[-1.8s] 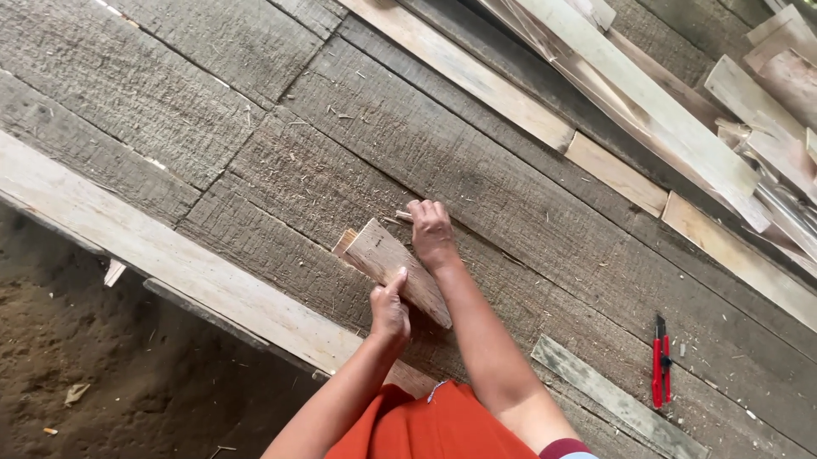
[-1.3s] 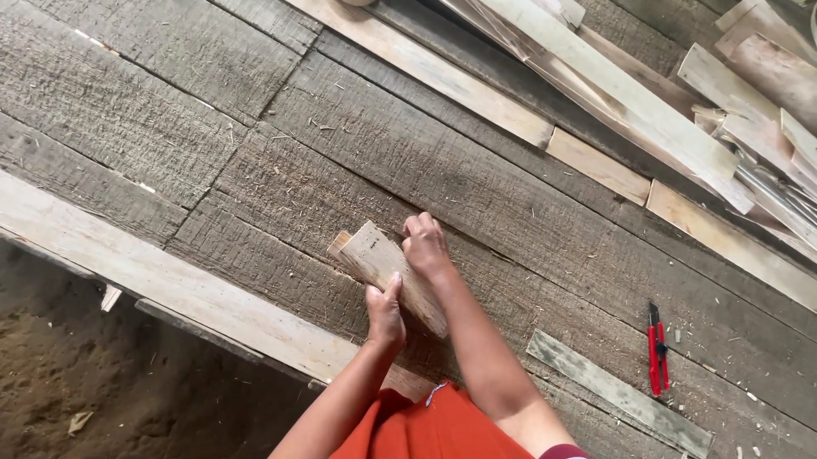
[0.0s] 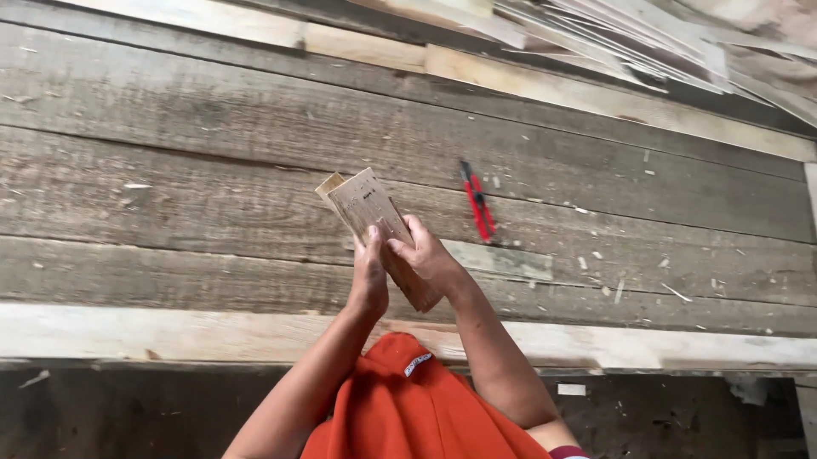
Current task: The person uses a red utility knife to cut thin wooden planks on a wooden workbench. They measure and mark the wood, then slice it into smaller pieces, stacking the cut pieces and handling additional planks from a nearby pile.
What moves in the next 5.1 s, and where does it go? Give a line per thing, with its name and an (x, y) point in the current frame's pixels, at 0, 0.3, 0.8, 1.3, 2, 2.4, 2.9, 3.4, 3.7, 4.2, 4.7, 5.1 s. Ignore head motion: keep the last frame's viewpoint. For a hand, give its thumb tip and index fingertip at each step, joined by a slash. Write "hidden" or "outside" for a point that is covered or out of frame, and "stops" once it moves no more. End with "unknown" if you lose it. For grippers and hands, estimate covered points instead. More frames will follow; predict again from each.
bundle of short veneer offcuts: (384, 238) (520, 278) (626, 300) (782, 347) outside outside outside hidden hidden hidden hidden hidden
small wood sliver: hidden (528, 267) (637, 295) (787, 341) outside outside hidden hidden hidden hidden hidden hidden
left hand: (376, 221)/(360, 213) (520, 266)/(508, 252) (623, 283)/(617, 286) (800, 330)/(767, 333) outside outside outside outside outside (810, 275)/(777, 264) (721, 256)/(692, 248) (693, 182)/(666, 178)
right hand: (386, 244)/(388, 229) (521, 281)/(524, 268) (634, 301)/(632, 291) (791, 350)/(780, 342) outside outside outside outside outside outside (727, 250)/(721, 238) (705, 184)/(701, 171)

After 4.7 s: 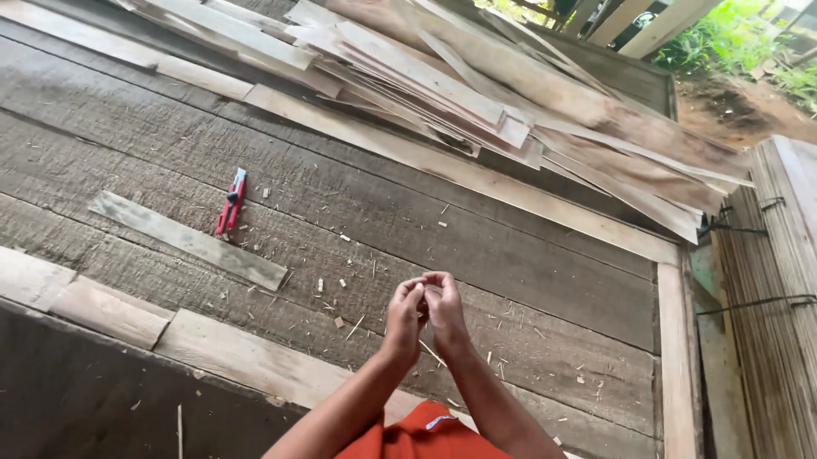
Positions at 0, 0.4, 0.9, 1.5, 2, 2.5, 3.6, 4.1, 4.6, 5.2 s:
stack of pinkish veneer sheets: (419, 87) (419, 87) (419, 87) (419, 87) (418, 91) (420, 92) (430, 99) (402, 193) (400, 206) (389, 194)
left hand: (409, 291)/(404, 285) (395, 210)/(392, 210) (426, 148)/(424, 154) (414, 91)/(396, 116) (407, 80)/(397, 110) (409, 78)/(387, 105) (419, 98)/(418, 102) (407, 207)/(407, 204) (395, 186)/(400, 194) (415, 108)/(409, 122)
right hand: (428, 290)/(426, 277) (408, 214)/(404, 201) (438, 156)/(448, 158) (487, 128)/(481, 152) (490, 115)/(485, 141) (484, 119)/(489, 152) (536, 158)/(546, 166) (491, 155)/(502, 141) (433, 153)/(439, 145) (424, 117)/(449, 97)

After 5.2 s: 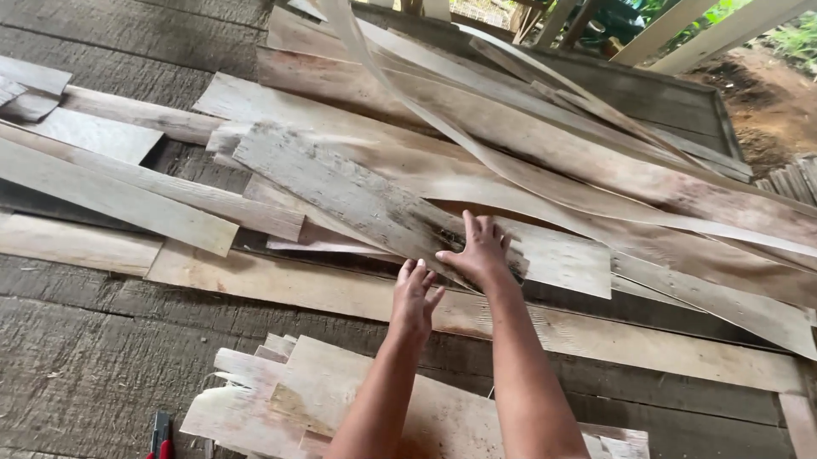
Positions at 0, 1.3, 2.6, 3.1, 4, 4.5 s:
stack of pinkish veneer sheets: (408, 414) outside (439, 457) outside outside outside
veneer strips with dark knot: (373, 204) (414, 438) (394, 416) (394, 416) outside outside
small pale rectangular veneer piece: (557, 259) (557, 259) (540, 331) (474, 434) outside outside
left hand: (423, 260)/(412, 260) outside (485, 337)/(482, 330) outside outside outside
right hand: (435, 259)/(464, 215) (433, 437)/(451, 404) (537, 380)/(533, 354) (439, 424)/(463, 383) outside/(433, 458) outside

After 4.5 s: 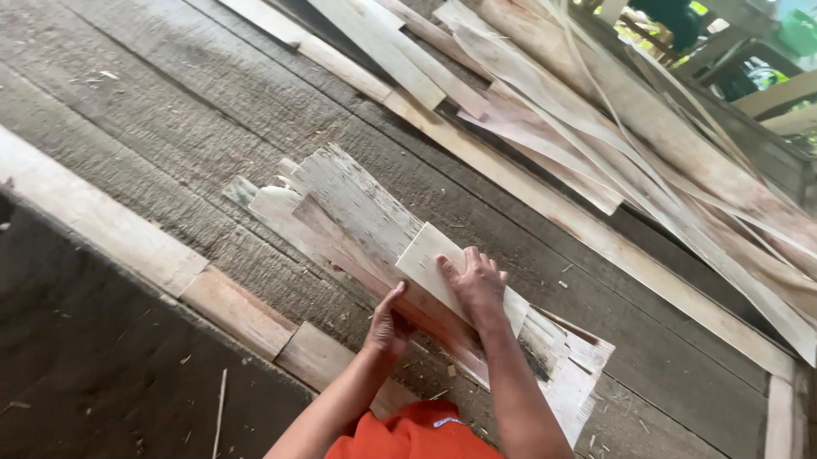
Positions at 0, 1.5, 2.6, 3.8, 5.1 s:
red utility knife: hidden hidden (300, 145) (288, 108) (154, 119)
stack of pinkish veneer sheets: (421, 303) (283, 120) (300, 148) (318, 152) (347, 173)
veneer strips with dark knot: (411, 245) (286, 84) (281, 90) (284, 87) (168, 13)
small pale rectangular veneer piece: (462, 278) (344, 120) (351, 127) stops
weathered gray wooden straightedge: (240, 194) (240, 194) (186, 161) (83, 100) (83, 100)
left hand: (406, 283)/(412, 288) (290, 127)/(297, 155) (199, 152)/(201, 159) (210, 64)/(197, 68) (80, 8)/outside
right hand: (438, 255)/(464, 260) (352, 227)/(357, 212) (282, 153)/(300, 152) (271, 108)/(284, 106) (140, 130)/(153, 115)

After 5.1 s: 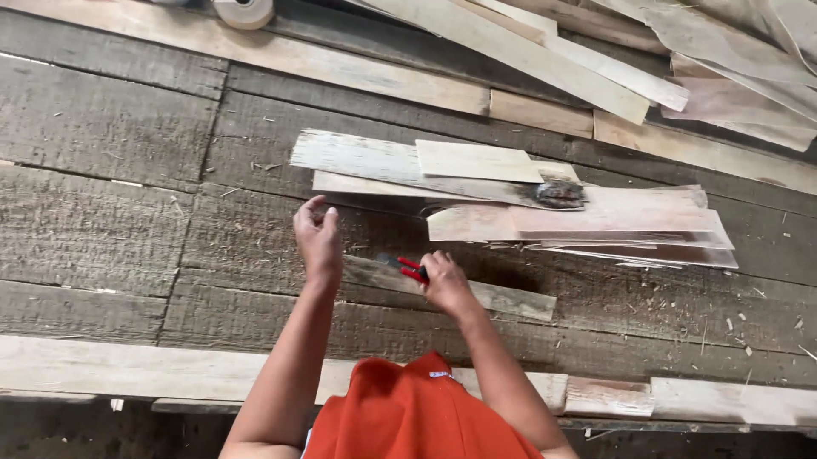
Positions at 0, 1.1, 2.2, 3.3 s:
red utility knife: (408, 268) (416, 158) (375, 221) (296, 238)
small pale rectangular veneer piece: (477, 162) (477, 162) (342, 247) (212, 236)
left hand: (334, 211)/(324, 197) (400, 200)/(405, 177) (283, 228)/(285, 207) (104, 255)/(104, 219)
right hand: (420, 290)/(424, 271) (417, 178)/(432, 169) (365, 232)/(385, 223) (280, 247)/(284, 234)

